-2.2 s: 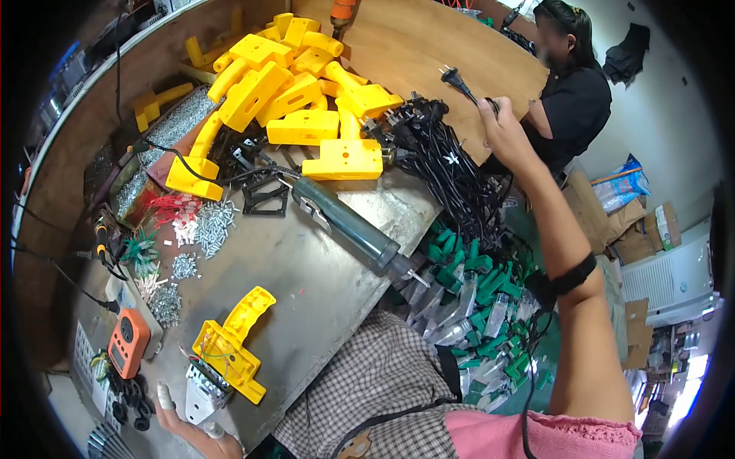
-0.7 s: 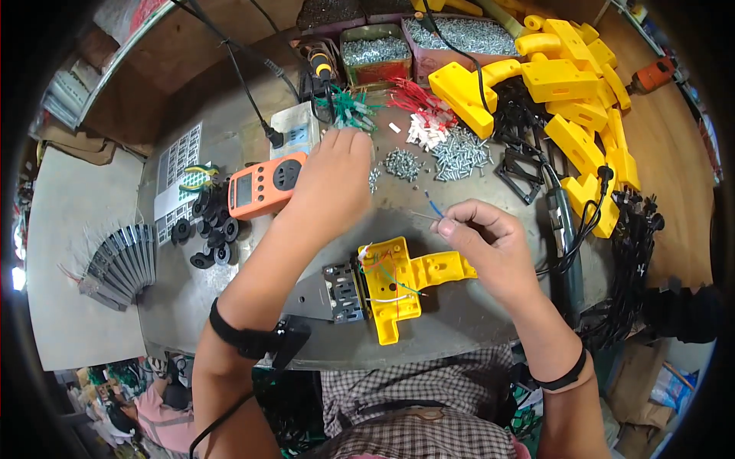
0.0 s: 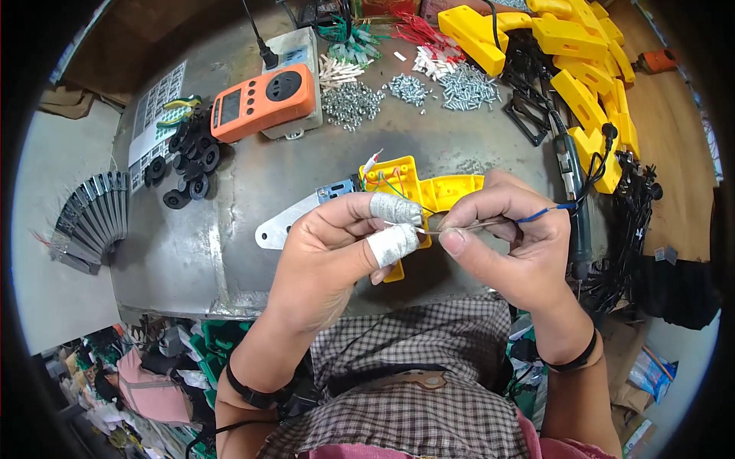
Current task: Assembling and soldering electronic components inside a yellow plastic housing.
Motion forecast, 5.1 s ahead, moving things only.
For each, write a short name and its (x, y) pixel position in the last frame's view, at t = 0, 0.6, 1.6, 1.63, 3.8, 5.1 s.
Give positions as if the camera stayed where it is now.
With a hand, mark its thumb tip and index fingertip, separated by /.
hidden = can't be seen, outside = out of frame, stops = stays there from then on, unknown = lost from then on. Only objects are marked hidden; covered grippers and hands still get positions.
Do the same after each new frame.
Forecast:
black power cord with plug: (578, 201) (571, 206) (559, 216) (560, 216) (577, 191) (522, 188)
open yellow housing with metal plate: (385, 189) (385, 189) (385, 189) (385, 189) (396, 201) (394, 208)
left hand: (397, 238)/(402, 207) (410, 255)/(407, 219) (404, 253)/(403, 232) (407, 256)/(406, 233) (398, 256)/(397, 229) (382, 221)/(363, 136)
right hand: (444, 241)/(449, 223) (443, 241)/(450, 225) (451, 251)/(441, 181) (448, 252)/(443, 171) (470, 176)/(463, 161) (416, 213)/(430, 98)

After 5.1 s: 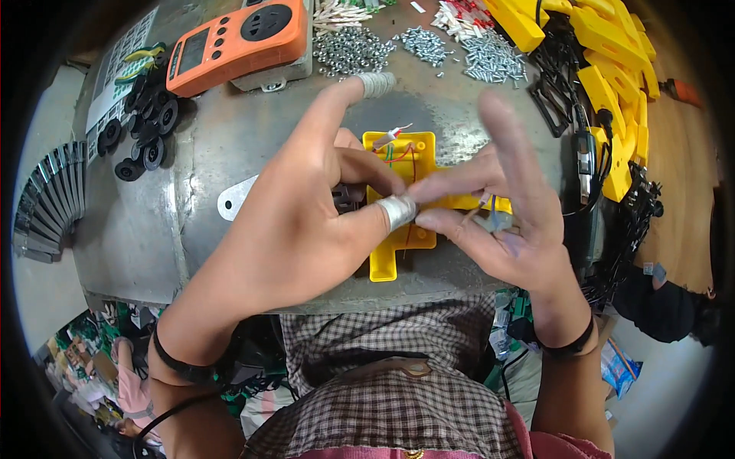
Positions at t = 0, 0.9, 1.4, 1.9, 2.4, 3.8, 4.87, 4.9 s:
black power cord with plug: (578, 211) (575, 225) (568, 228) (572, 224) (581, 223) (592, 198) (586, 216) (583, 214)
open yellow housing with metal plate: (396, 189) (391, 199) (384, 202) (387, 204) (388, 197) (398, 201) (387, 192) (384, 190)
left hand: (384, 209)/(370, 94) (384, 206)/(345, 104) (388, 214)/(363, 103) (382, 201)/(355, 107) (378, 196)/(350, 106) (380, 217)/(418, 151) (362, 211)/(376, 188) (359, 211)/(373, 190)
right hand: (431, 205)/(488, 64) (441, 210)/(441, 201) (420, 205)/(414, 176) (431, 204)/(433, 188) (438, 201)/(434, 164) (433, 234)/(435, 215) (428, 211)/(439, 200) (427, 213)/(438, 199)

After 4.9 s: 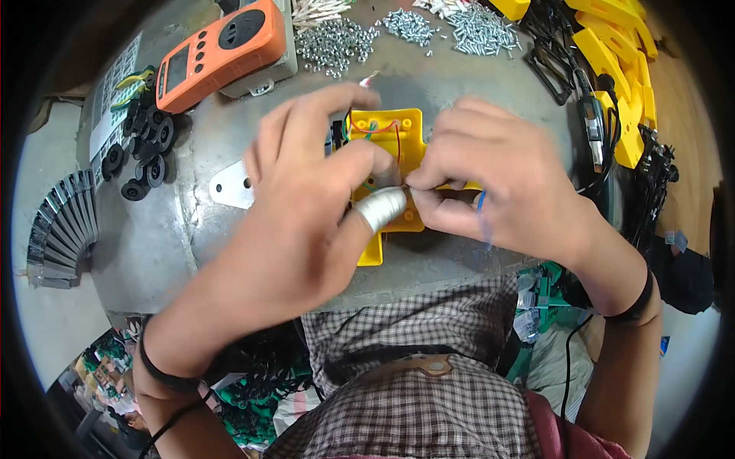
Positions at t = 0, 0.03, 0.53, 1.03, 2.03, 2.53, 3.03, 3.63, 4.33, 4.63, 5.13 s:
black power cord with plug: (599, 180) (597, 179) (598, 170) (605, 172) (591, 190) (596, 188) (553, 202) (617, 138) (622, 166) (619, 162) (598, 199)
open yellow housing with metal plate: (385, 178) (382, 177) (391, 183) (383, 162) (395, 179) (404, 194) (417, 190) (314, 166) (395, 171) (385, 172) (397, 170)
small white insulating sleeve: (462, 170) (462, 170) (452, 168) (460, 206) (441, 179) stops
left hand: (361, 201)/(372, 175) (359, 201)/(369, 178) (349, 179)/(360, 170) (374, 219)/(387, 193) (434, 118)/(416, 51) (466, 123)/(444, 37) (466, 149)/(461, 42) (443, 174)/(542, 122) (435, 163)/(515, 96) (440, 164)/(491, 89) (437, 151)/(471, 65)
right hand: (431, 194)/(439, 180) (430, 195)/(439, 179) (406, 200)/(419, 187) (479, 195)/(467, 144) (451, 151)/(466, 57) (455, 157)/(467, 60) (546, 139)/(549, 130) (497, 159)/(487, 193) (518, 116)/(516, 180) (491, 140)/(484, 169) outside

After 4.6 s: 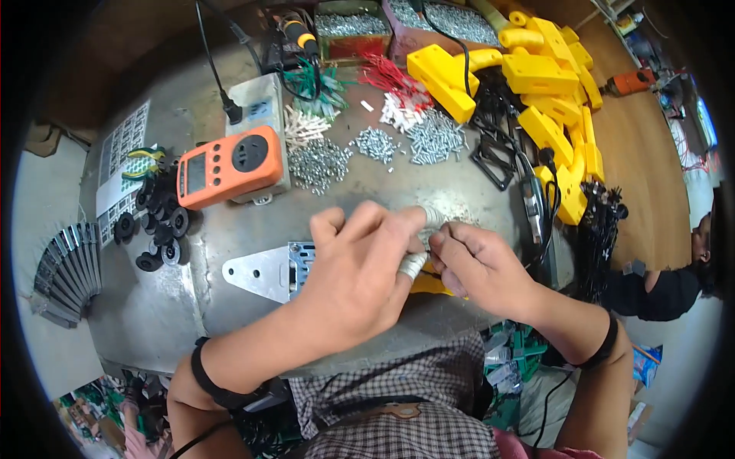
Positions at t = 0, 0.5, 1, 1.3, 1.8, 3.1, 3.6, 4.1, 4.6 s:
black power cord with plug: (544, 235) (522, 272) (513, 270) (503, 279) (489, 278) (487, 283) (477, 280) (492, 261) (492, 261)
open yellow housing with metal plate: (356, 273) (365, 272) (373, 271) (372, 273) (371, 270) (379, 272) (385, 277) (346, 291) (346, 291)
short white insulating sleeve: hidden hidden (441, 205) (444, 203) (435, 234) (435, 243) (438, 240) (384, 262) (384, 262)
left hand: (395, 267)/(426, 218) (391, 259)/(412, 202) (385, 250)/(388, 199) (396, 261)/(401, 198) (386, 254)/(387, 198) (389, 261)/(397, 185) (398, 252)/(416, 165) (301, 329)/(280, 227) (313, 313)/(261, 232)
right hand: (431, 245)/(428, 264) (357, 101)/(355, 87) (460, 194)/(455, 184) (450, 213)/(444, 192) (446, 234)/(431, 223) (439, 252)/(466, 135) (442, 237)/(458, 141) (498, 259)/(504, 209) (453, 218)/(451, 200)

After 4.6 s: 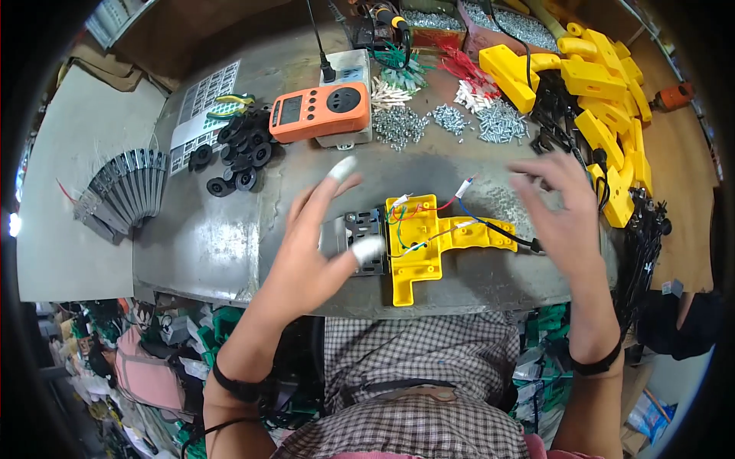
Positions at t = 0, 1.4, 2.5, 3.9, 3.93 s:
blue spool of solder wire: hidden hidden (136, 319) (203, 238) (203, 238)

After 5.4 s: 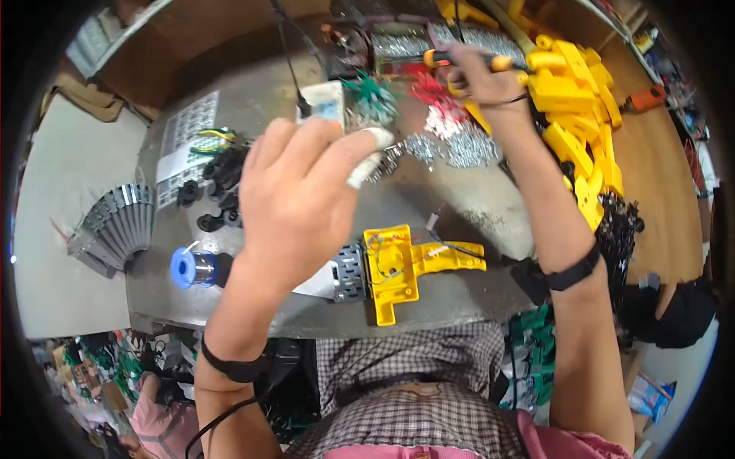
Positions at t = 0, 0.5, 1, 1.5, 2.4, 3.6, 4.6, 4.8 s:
black and orange soldering iron: (462, 59) (548, 214) (524, 217) (526, 217) (494, 234) (512, 220) (506, 255) (506, 254)
left hand: (340, 168)/(373, 138) (398, 188)/(417, 181) (401, 191)/(416, 186) (404, 193)/(418, 187) (353, 226)/(366, 221) (354, 215)/(367, 208) (367, 256)/(390, 248) (362, 247)/(381, 238)
right hand: (454, 52)/(447, 58) (602, 194)/(584, 194) (585, 192)/(563, 189) (580, 194)/(563, 194) (565, 197)/(543, 205) (580, 203)/(559, 204) (588, 202)/(560, 218) (588, 206)/(560, 220)

